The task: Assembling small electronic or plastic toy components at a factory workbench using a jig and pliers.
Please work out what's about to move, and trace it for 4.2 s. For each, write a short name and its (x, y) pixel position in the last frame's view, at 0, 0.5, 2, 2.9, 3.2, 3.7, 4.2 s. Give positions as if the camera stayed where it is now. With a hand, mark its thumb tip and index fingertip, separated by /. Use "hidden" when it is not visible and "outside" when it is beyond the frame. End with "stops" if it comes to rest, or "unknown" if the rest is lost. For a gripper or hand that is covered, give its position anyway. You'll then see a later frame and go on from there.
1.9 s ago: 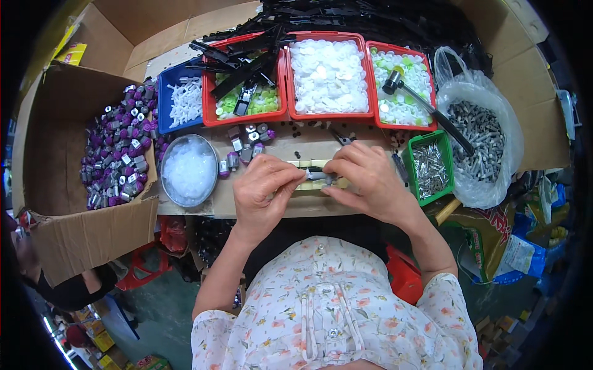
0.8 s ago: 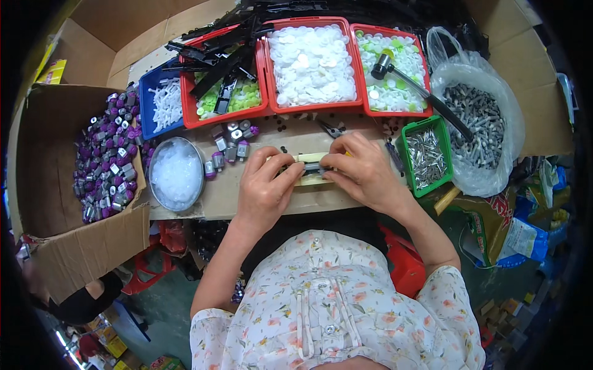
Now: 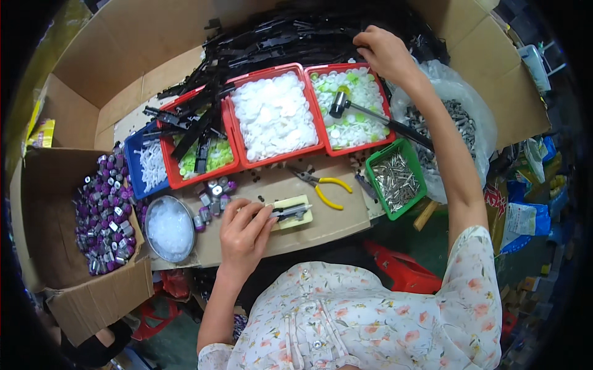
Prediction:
black plastic cover strip: hidden hidden (274, 96) (281, 211) (268, 214) (274, 213) (282, 209)
left hand: (270, 220)/(268, 210) (257, 213)/(256, 204) (268, 96)/(268, 88) (201, 199)/(218, 191) (202, 219)/(212, 210) (258, 225)/(253, 211) (276, 226)/(274, 210)
right hand: (354, 52)/(356, 45) (332, 18)/(340, 15) (277, 111)/(278, 97) (295, 218)/(292, 200) (283, 222)/(276, 206) (284, 219)/(279, 203) (376, 119)/(379, 109)

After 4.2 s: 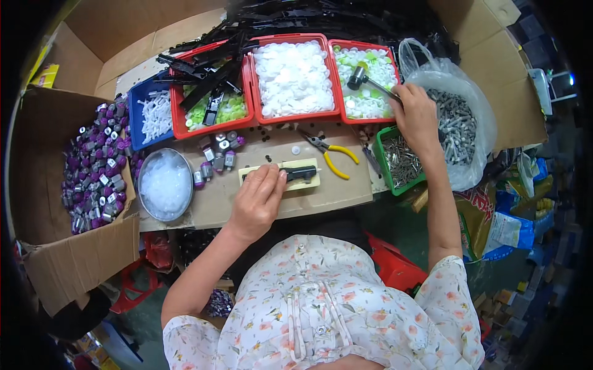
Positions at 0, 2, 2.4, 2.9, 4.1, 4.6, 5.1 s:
small black-handled mallet: (397, 97) (332, 190) (359, 185) (348, 180) (341, 189) (372, 186) (395, 99)
right hand: (391, 100)/(395, 91) (334, 195)/(327, 171) (348, 189)/(346, 163) (343, 185)/(342, 166) (332, 190)/(327, 167) (354, 187)/(354, 165) (380, 93)/(384, 85)

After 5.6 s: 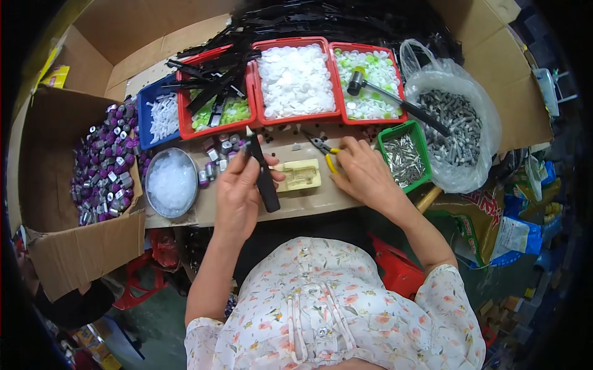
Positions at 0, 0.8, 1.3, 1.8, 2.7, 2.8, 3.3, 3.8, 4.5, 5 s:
yellow-handled pliers: (329, 152) (330, 183) (326, 220) (334, 158) (328, 150) stops
black plastic housing with mechanism: (260, 174) (277, 192) (260, 246) (216, 255) hidden hidden hidden hidden hidden hidden
black plastic cover strip: (264, 176) (275, 189) (255, 246) hidden hidden hidden hidden hidden hidden hidden
black plastic housing half: (212, 91) (212, 91) (212, 91) (212, 91) (212, 91) (236, 124) (282, 176) stops
small motor with purple cap: hidden hidden hidden hidden hidden hidden (241, 146) (241, 146) (257, 148) (253, 174)
left hand: (252, 160)/(260, 141) (294, 194)/(291, 173) (275, 233)/(295, 238) (232, 254)/(229, 248) (216, 111)/(210, 91) (232, 142)/(227, 120) (275, 196)/(271, 175) (276, 202)/(271, 180) (233, 164)/(227, 133) (250, 179)/(251, 152)
right hand: (339, 176)/(346, 164) (342, 194)/(336, 186) (338, 219)/(335, 215) (346, 174)/(341, 161) (317, 156)/(316, 144) (313, 151)/(311, 140) (305, 185)/(300, 176) (305, 183)/(301, 175) (259, 153)/(258, 141) (267, 181)/(257, 163)

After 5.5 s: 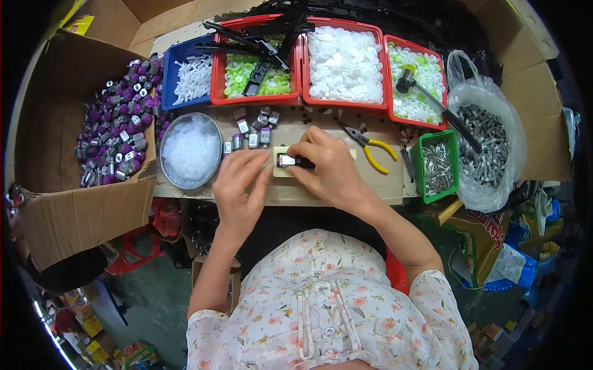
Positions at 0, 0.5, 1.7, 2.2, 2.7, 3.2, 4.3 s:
small green gear: hidden hidden hidden (273, 94) (301, 162) (310, 172) (319, 180)
left hand: (269, 169)/(266, 151) (284, 175)/(285, 159) (269, 88)/(269, 83) (269, 98)/(264, 98) (293, 162)/(297, 152) (301, 171)/(302, 164) (308, 181)/(317, 170)
right hand: (293, 167)/(295, 153) (296, 167)/(295, 151) (431, 159)/(433, 157) (429, 159)/(432, 156) (390, 171)/(394, 164) (435, 166)/(440, 167) (327, 182)/(323, 172)

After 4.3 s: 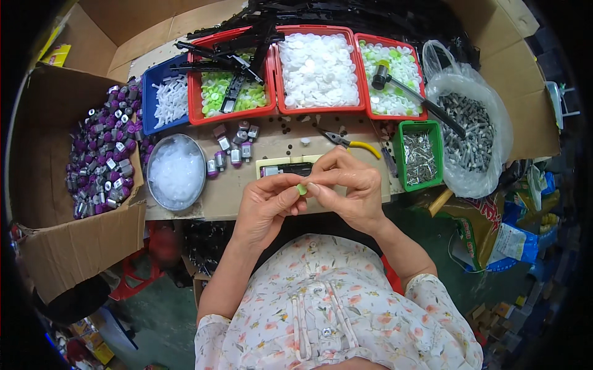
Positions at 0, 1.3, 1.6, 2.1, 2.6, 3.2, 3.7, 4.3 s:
small green gear: (302, 190) (288, 181) (287, 177) (287, 173) stops
thin metal axle pin: (307, 186) (291, 178) (288, 175) (292, 170) hidden hidden hidden hidden
left hand: (293, 190)/(301, 179) (285, 194)/(276, 172) (277, 191)/(271, 175) (288, 193)/(284, 179) (287, 194)/(289, 178) (291, 189)/(290, 175) (311, 111)/(309, 102) (324, 90)/(327, 83)
right hand: (311, 190)/(306, 181) (297, 178)/(298, 171) (294, 175)/(293, 169) (300, 169)/(298, 163) (297, 172)/(297, 165) (330, 162)/(328, 153) (419, 156)/(421, 152) (415, 153)/(417, 149)

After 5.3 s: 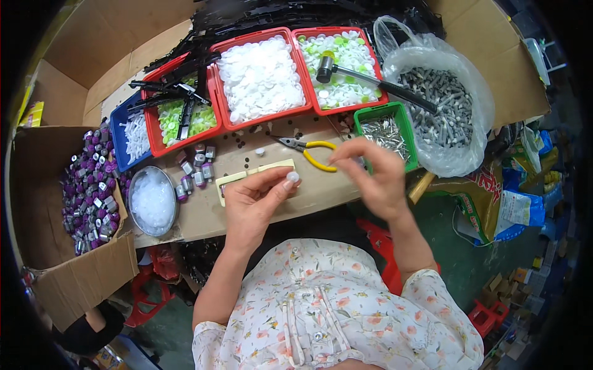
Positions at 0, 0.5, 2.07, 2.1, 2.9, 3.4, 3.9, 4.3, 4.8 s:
small white gear: (293, 178) (287, 180) (270, 191) (270, 191) (256, 184) (257, 183) (258, 183) (259, 182) hidden
thin metal axle pin: hidden (289, 182) (272, 191) (273, 191) hidden hidden hidden hidden hidden
left hand: (289, 182)/(289, 168) (284, 185)/(286, 170) (269, 199)/(264, 178) (269, 198)/(264, 178) (242, 204)/(233, 189) (258, 206)/(255, 193) (257, 205)/(256, 193) (256, 206)/(255, 193) (306, 128)/(311, 120)
right hand: (342, 160)/(342, 156) (293, 183)/(295, 177) (281, 190)/(278, 183) (281, 190)/(278, 183) (264, 183)/(259, 177) (266, 187)/(263, 181) (267, 190)/(260, 181) (324, 158)/(318, 145) (387, 141)/(388, 137)

